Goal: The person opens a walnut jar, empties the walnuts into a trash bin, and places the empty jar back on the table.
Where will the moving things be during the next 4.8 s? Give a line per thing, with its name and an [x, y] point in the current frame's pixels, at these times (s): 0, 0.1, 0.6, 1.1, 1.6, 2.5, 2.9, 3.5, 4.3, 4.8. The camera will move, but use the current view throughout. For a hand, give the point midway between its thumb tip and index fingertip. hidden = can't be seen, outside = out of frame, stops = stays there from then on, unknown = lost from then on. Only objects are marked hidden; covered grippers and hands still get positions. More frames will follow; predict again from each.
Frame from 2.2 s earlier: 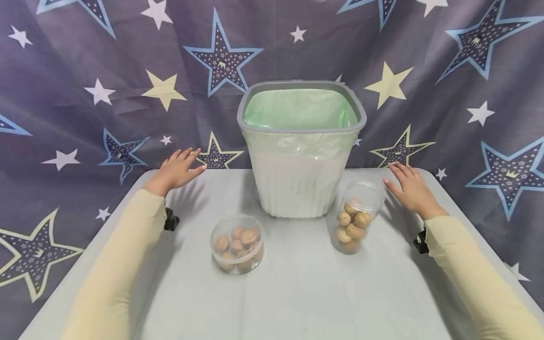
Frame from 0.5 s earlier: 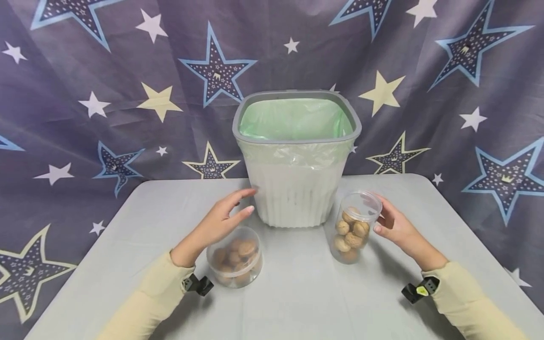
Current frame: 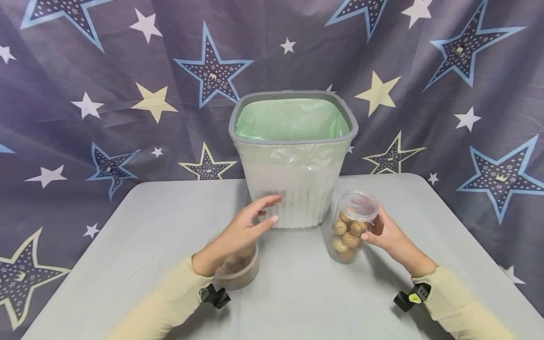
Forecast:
tall clear plastic jar of walnuts: [350, 230] [350, 230] [351, 228] [351, 229] [351, 229] [350, 230] [348, 231] [340, 233] [329, 230] [319, 230]
clear round plastic jar lid: [358, 206] [357, 206] [357, 205] [358, 205] [358, 206] [356, 207] [353, 211] [341, 214] [315, 211] [294, 212]
left hand: [274, 208] [283, 209] [323, 210] [340, 205] [347, 200] [353, 201] [350, 205] [337, 210] [311, 209] [293, 209]
right hand: [352, 212] [350, 214] [345, 227] [342, 237] [340, 238] [337, 244] [336, 246] [328, 246] [325, 240] [323, 240]

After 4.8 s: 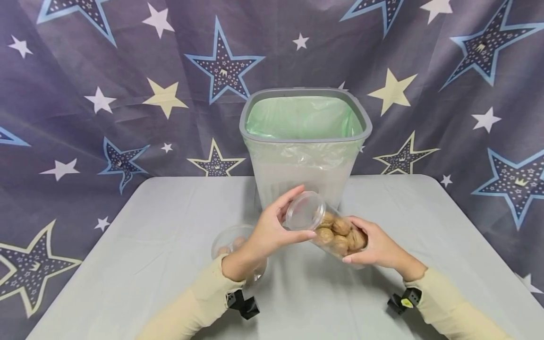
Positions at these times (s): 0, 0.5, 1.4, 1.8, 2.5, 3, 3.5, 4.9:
tall clear plastic jar of walnuts: [328, 230] [323, 229] [319, 233] [318, 233] [316, 235] [316, 236] [313, 229] [317, 241]
clear round plastic jar lid: [303, 212] [294, 214] [286, 219] [286, 220] [284, 221] [283, 221] [282, 211] [285, 229]
left hand: [303, 209] [295, 211] [287, 220] [285, 220] [283, 222] [283, 222] [282, 213] [274, 230]
right hand: [333, 241] [329, 238] [325, 241] [323, 242] [321, 243] [320, 243] [318, 238] [325, 246]

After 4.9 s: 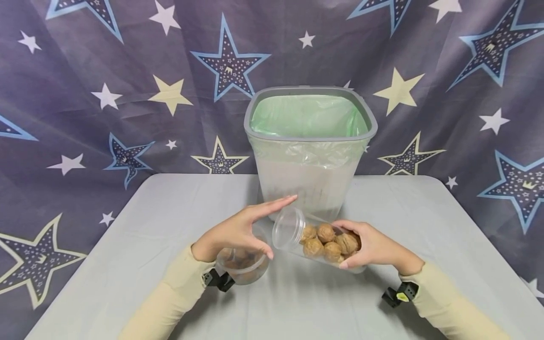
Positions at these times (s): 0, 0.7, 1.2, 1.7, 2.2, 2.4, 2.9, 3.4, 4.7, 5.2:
tall clear plastic jar of walnuts: [320, 240] [319, 243] [318, 239] [315, 230] [315, 230] [316, 230] [319, 244] [316, 250] [315, 242] [314, 236]
clear round plastic jar lid: [288, 228] [287, 231] [287, 227] [283, 216] [285, 216] [287, 215] [287, 232] [284, 239] [283, 228] [282, 220]
left hand: [277, 228] [279, 230] [279, 227] [277, 214] [274, 213] [276, 214] [278, 230] [277, 237] [278, 226] [276, 217]
right hand: [328, 246] [327, 247] [325, 245] [322, 236] [323, 237] [324, 238] [327, 249] [326, 253] [323, 247] [321, 242]

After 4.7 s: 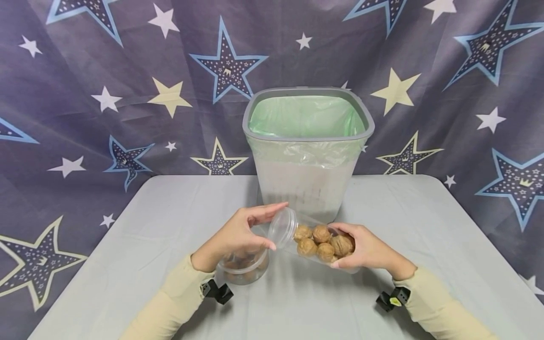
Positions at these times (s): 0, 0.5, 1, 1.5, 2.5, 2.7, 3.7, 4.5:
clear round plastic jar lid: [282, 228] [281, 220] [283, 218] [286, 222] [284, 239] [284, 237] [284, 222] [281, 216]
left hand: [276, 226] [275, 217] [275, 215] [277, 223] [277, 238] [277, 237] [278, 221] [277, 212]

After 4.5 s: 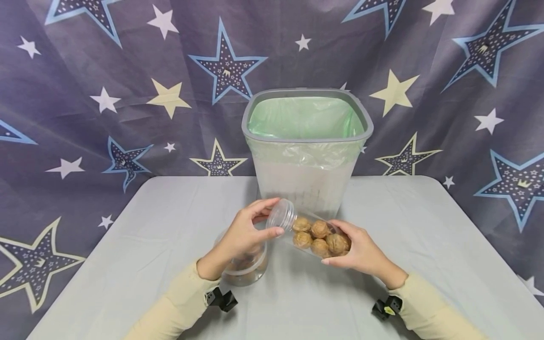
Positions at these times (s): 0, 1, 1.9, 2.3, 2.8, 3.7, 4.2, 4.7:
tall clear plastic jar of walnuts: [311, 234] [314, 245] [313, 249] [312, 243] [310, 233] [312, 254] stops
clear round plastic jar lid: [280, 217] [284, 230] [282, 237] [282, 228] [281, 217] [281, 243] stops
left hand: [276, 213] [275, 232] [275, 236] [274, 229] [274, 215] [273, 237] [274, 246] [273, 244]
right hand: [317, 242] [321, 251] [321, 253] [318, 249] [318, 241] [322, 258] stops

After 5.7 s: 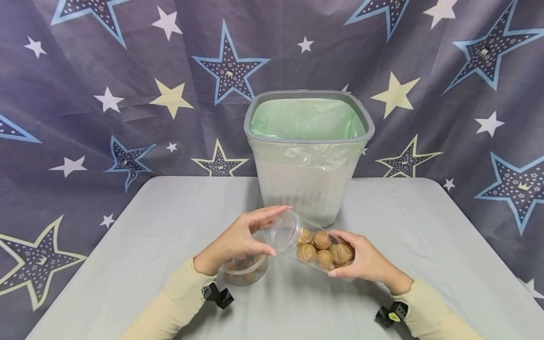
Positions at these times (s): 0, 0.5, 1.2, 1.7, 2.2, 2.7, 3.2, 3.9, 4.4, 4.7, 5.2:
tall clear plastic jar of walnuts: [314, 246] [314, 240] [320, 237] [329, 236] [342, 230] [347, 221] [350, 210] [364, 204] [383, 189] [396, 177] [407, 156]
clear round plastic jar lid: [285, 231] [285, 223] [278, 217] [273, 218] [279, 223] [293, 240] [302, 253] [311, 275] stops
left hand: [276, 230] [278, 222] [273, 216] [268, 216] [273, 221] [289, 235] [297, 248] [302, 267] [303, 266] [303, 259] [285, 225]
right hand: [320, 252] [321, 248] [325, 245] [334, 244] [347, 239] [353, 230] [356, 223] [369, 216] [388, 204] [398, 195] [410, 176]

